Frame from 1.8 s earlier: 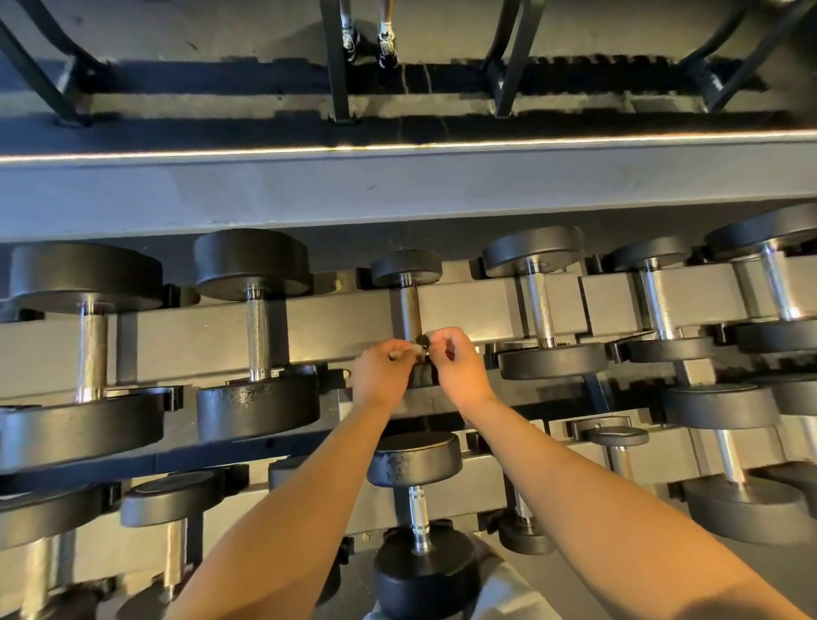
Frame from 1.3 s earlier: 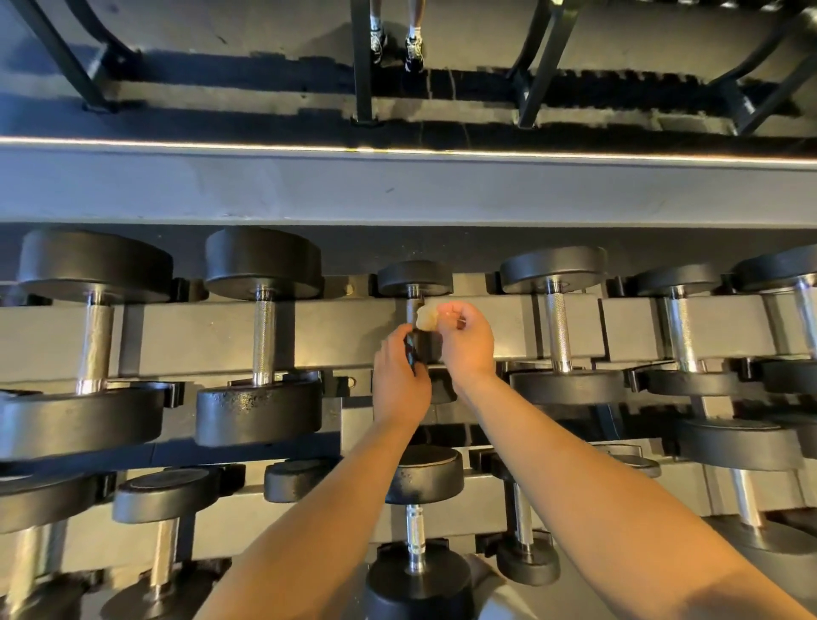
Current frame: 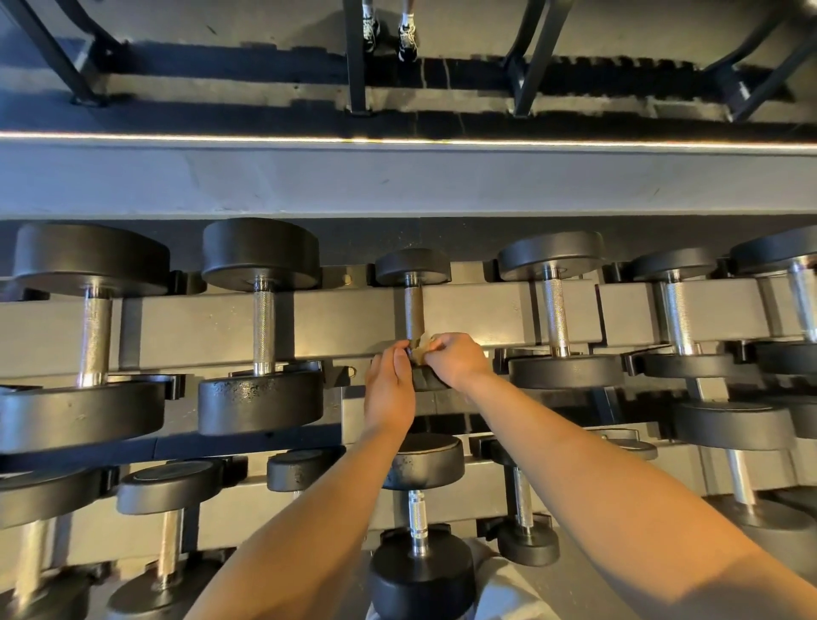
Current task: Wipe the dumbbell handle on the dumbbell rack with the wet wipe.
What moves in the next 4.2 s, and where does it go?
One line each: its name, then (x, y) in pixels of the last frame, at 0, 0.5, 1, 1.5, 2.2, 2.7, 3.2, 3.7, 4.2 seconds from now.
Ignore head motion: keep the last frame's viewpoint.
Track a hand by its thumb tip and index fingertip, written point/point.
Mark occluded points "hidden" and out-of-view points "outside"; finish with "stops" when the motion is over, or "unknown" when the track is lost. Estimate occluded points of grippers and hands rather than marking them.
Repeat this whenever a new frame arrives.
yellowish wet wipe: (421, 348) (421, 354) (420, 477) (419, 579) (411, 506) (411, 505) (413, 494) stops
left hand: (398, 349)/(412, 343) (403, 378)/(397, 356) (424, 492)/(428, 492) (411, 603)/(404, 576) (409, 515)/(405, 495) (410, 501)/(416, 515) (418, 498)/(414, 496) (421, 496)/(422, 493) (412, 501)/(419, 494)
right hand: (425, 352)/(422, 354) (422, 363)/(422, 359) (427, 507)/(425, 490) (440, 591)/(433, 578) (429, 526)/(422, 518) (440, 522)/(436, 503) (436, 528)/(428, 517) (440, 526)/(436, 508) (443, 527)/(438, 511)

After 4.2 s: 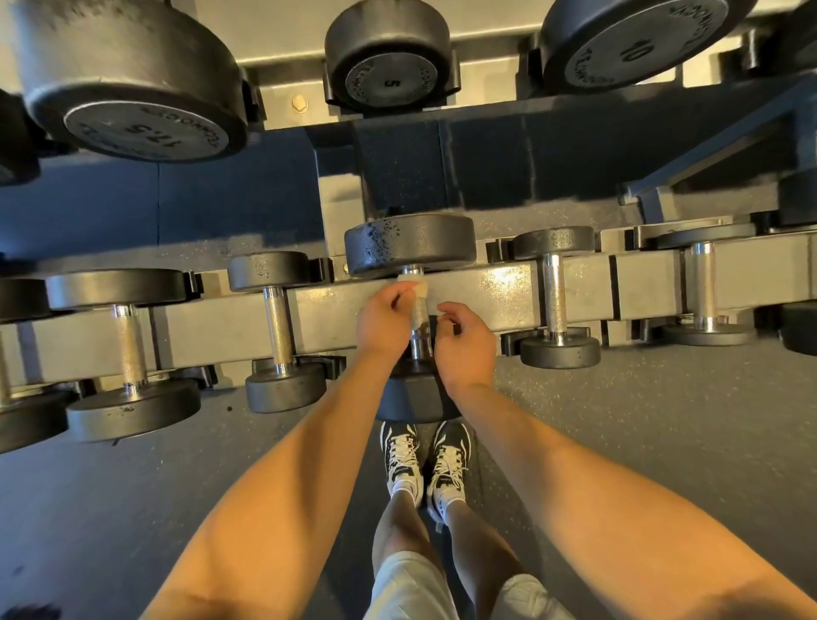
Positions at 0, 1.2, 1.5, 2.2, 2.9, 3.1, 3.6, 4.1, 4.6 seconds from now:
yellowish wet wipe: (414, 286) (412, 298) (413, 296) (419, 314) (419, 312) (419, 325) (408, 287) (418, 339) (390, 300)
left hand: (405, 292)/(416, 287) (406, 324)/(404, 310) (399, 324)/(412, 320) (397, 324)/(409, 322) (396, 326)/(410, 320) (395, 325)/(413, 327) (394, 327)/(410, 322) (393, 326)/(404, 316) (383, 296)/(387, 294)
right hand: (447, 320)/(441, 305) (433, 297)/(430, 285) (418, 289)/(424, 284) (425, 309)/(431, 303) (428, 303)/(433, 298) (426, 329)/(425, 329) (419, 287)/(413, 280) (426, 347)/(413, 346) (435, 327)/(429, 318)

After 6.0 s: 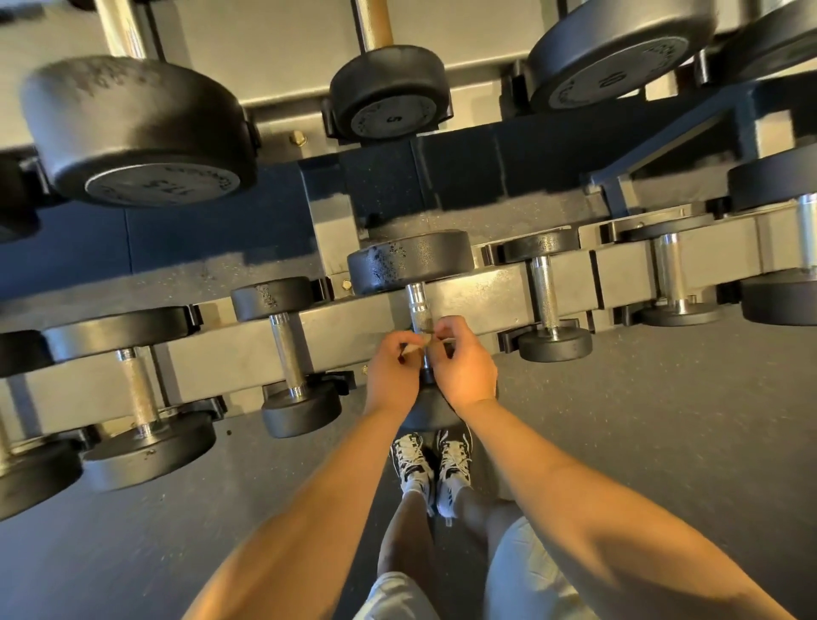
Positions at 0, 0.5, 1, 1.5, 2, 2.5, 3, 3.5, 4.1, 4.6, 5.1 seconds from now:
yellowish wet wipe: (420, 343) (425, 245) (415, 251) (405, 256) (396, 261) (447, 250) (467, 251) (418, 254) (396, 276) (203, 191) (130, 77)
left hand: (412, 352)/(425, 340) (379, 295)/(373, 263) (399, 278)/(387, 234) (383, 290)/(359, 248) (387, 282)/(367, 241) (405, 281)/(381, 245) (411, 291)/(390, 245) (400, 291)/(385, 249) (373, 274)/(379, 254) (202, 211)/(215, 180) (51, 149)/(29, 84)
right hand: (435, 341)/(434, 333) (429, 248)/(429, 237) (404, 265)/(401, 242) (416, 275)/(410, 243) (391, 262)/(379, 245) (456, 253)/(449, 229) (472, 264)/(465, 232) (427, 265)/(414, 238) (401, 280)/(393, 252) (194, 184)/(180, 183) (140, 65)/(109, 33)

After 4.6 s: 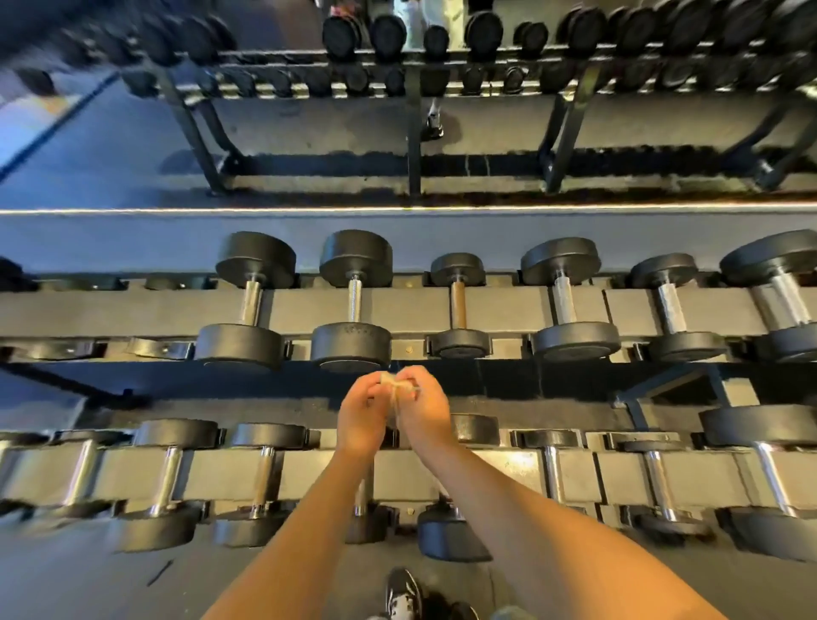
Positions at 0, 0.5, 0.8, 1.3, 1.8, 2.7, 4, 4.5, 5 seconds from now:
yellowish wet wipe: (392, 385) (364, 333) (321, 338) (328, 336) (344, 338) (343, 296) hidden (346, 278) (352, 299)
left hand: (389, 391)/(393, 380) (322, 350)/(324, 327) (315, 342)/(325, 329) (323, 351)/(325, 323) (332, 332)/(337, 318) (340, 303)/(342, 296) (347, 276)/(350, 273) (347, 281)/(353, 284) (351, 307)/(361, 307)
right hand: (392, 383)/(388, 382) (368, 329)/(363, 319) (322, 336)/(312, 327) (333, 343)/(323, 326) (353, 342)/(346, 327) (360, 294)/(356, 287) (359, 300)/(357, 291) stops

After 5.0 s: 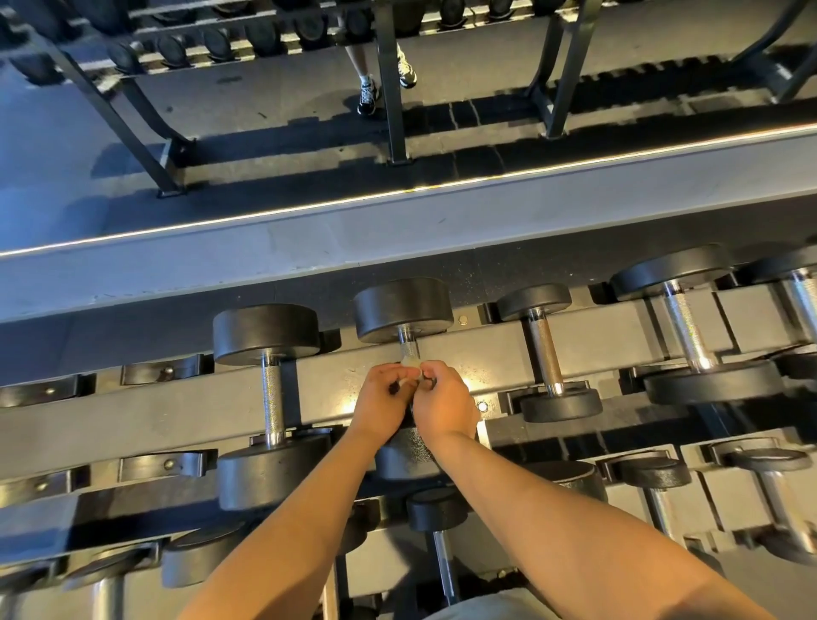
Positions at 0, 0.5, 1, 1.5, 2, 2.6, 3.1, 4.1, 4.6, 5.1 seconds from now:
yellowish wet wipe: (411, 371) (409, 361) (402, 352) (410, 395) (410, 377) (410, 376) (402, 341) (405, 362) stops
left hand: (412, 382)/(425, 381) (410, 378)/(420, 376) (403, 363)/(401, 356) (411, 403)/(423, 405) (408, 386)/(393, 369) (401, 370)/(403, 379) (399, 369)/(403, 361) (390, 377)/(411, 384) (391, 380)/(411, 386) (389, 379)/(408, 374)
right hand: (424, 382)/(415, 367) (424, 379)/(413, 367) (435, 390)/(424, 379) (431, 387)/(419, 380) (418, 393)/(419, 375) (439, 372)/(439, 351) (408, 363)/(401, 338) (425, 372)/(406, 352) (424, 373)/(407, 352) (424, 381)/(402, 362)

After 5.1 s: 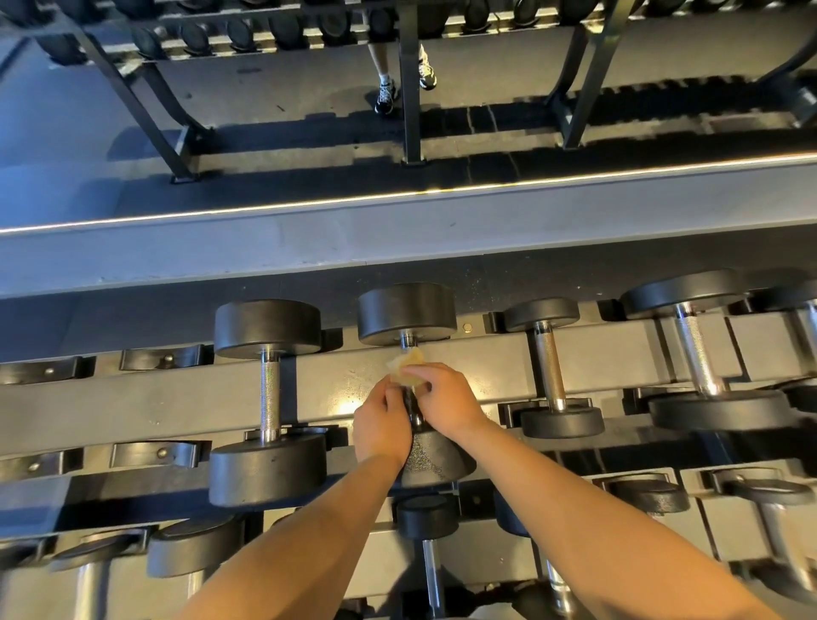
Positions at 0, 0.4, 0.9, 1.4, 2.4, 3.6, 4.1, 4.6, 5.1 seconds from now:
yellowish wet wipe: (407, 367) (410, 354) (409, 357) (409, 360) (416, 362) (412, 374) (409, 362) (413, 406) (413, 369)
left hand: (389, 383)/(409, 380) (386, 384)/(393, 371) (385, 387)/(400, 381) (392, 387)/(413, 387) (390, 387)/(411, 384) (389, 388)/(409, 382) (390, 389)/(412, 389) (389, 389)/(407, 387) (389, 389)/(412, 392)
right hand: (425, 388)/(403, 366) (411, 368)/(396, 353) (414, 365)/(397, 351) (417, 367)/(396, 358) (426, 381)/(415, 375) (426, 392)/(409, 370) (417, 374)/(411, 366) (419, 418)/(414, 415) (422, 380)/(415, 378)

